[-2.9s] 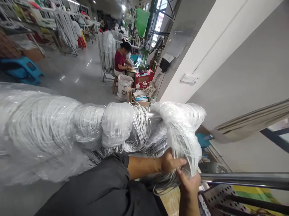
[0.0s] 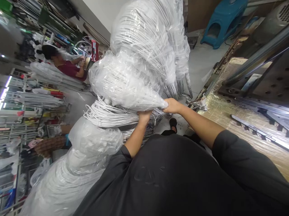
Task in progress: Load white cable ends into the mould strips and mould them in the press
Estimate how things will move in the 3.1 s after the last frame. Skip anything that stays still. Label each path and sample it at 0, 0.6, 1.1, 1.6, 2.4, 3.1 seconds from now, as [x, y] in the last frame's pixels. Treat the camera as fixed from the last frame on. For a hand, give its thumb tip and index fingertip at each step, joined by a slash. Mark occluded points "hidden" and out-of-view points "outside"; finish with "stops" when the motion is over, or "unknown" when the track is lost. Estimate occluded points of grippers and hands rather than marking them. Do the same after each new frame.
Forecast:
white cable bundle in clear plastic wrap: [133, 89] [134, 101] [141, 110] [132, 114] [138, 118] [142, 119]
left hand: [156, 109]/[144, 101] [173, 142]/[172, 122] [177, 147]/[175, 126] [168, 141]/[163, 124] [164, 118]/[163, 117] [180, 130]/[178, 132]
right hand: [164, 111]/[164, 108] [170, 139]/[164, 129] [172, 151]/[169, 129] [172, 144]/[172, 144] [188, 156]/[187, 157] [191, 159]/[188, 158]

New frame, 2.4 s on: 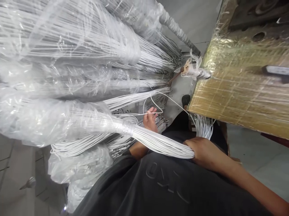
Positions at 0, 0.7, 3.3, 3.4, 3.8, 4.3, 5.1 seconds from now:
white cable bundle in clear plastic wrap: [115, 125] [122, 123] [118, 119] stops
left hand: [149, 111]/[151, 108] [180, 113]/[180, 115] unknown
right hand: [191, 151]/[189, 153] [194, 157]/[189, 156] [220, 173]/[222, 176] [220, 172]/[221, 175] [218, 168]/[220, 172] [216, 165]/[218, 169] [217, 163]/[219, 166]

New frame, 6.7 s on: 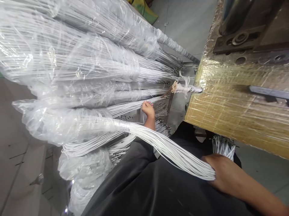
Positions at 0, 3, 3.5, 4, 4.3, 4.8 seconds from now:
white cable bundle in clear plastic wrap: [122, 127] [116, 140] [129, 160] [121, 135] [127, 113] [117, 116]
right hand: [207, 171]/[208, 174] [226, 204]/[218, 187] outside outside outside [287, 144]/[282, 124]

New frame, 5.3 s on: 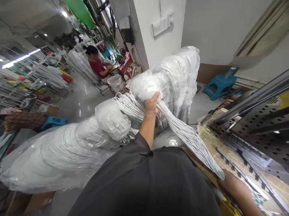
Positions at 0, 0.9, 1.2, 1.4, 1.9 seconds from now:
white cable bundle in clear plastic wrap: [160, 107] [167, 117] [166, 123] stops
left hand: [159, 91]/[156, 92] [172, 108]/[168, 107] [174, 126]/[168, 120] [186, 130]/[182, 127] [179, 121]/[176, 120]
right hand: [220, 179]/[220, 172] [242, 192]/[240, 184] [234, 187]/[237, 180] [240, 195]/[243, 191] [250, 203]/[250, 197]

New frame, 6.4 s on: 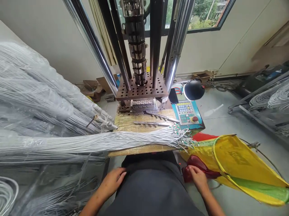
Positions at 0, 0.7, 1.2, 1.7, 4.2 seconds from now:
white cable bundle in clear plastic wrap: [75, 144] [88, 144] [94, 145] [100, 146] hidden
left hand: [124, 173]/[127, 171] [147, 145]/[147, 133] [145, 144]/[147, 133] [144, 144]/[148, 133] unknown
right hand: [191, 163]/[190, 166] [169, 143]/[166, 133] [171, 143]/[170, 134] [169, 145]/[170, 133] unknown

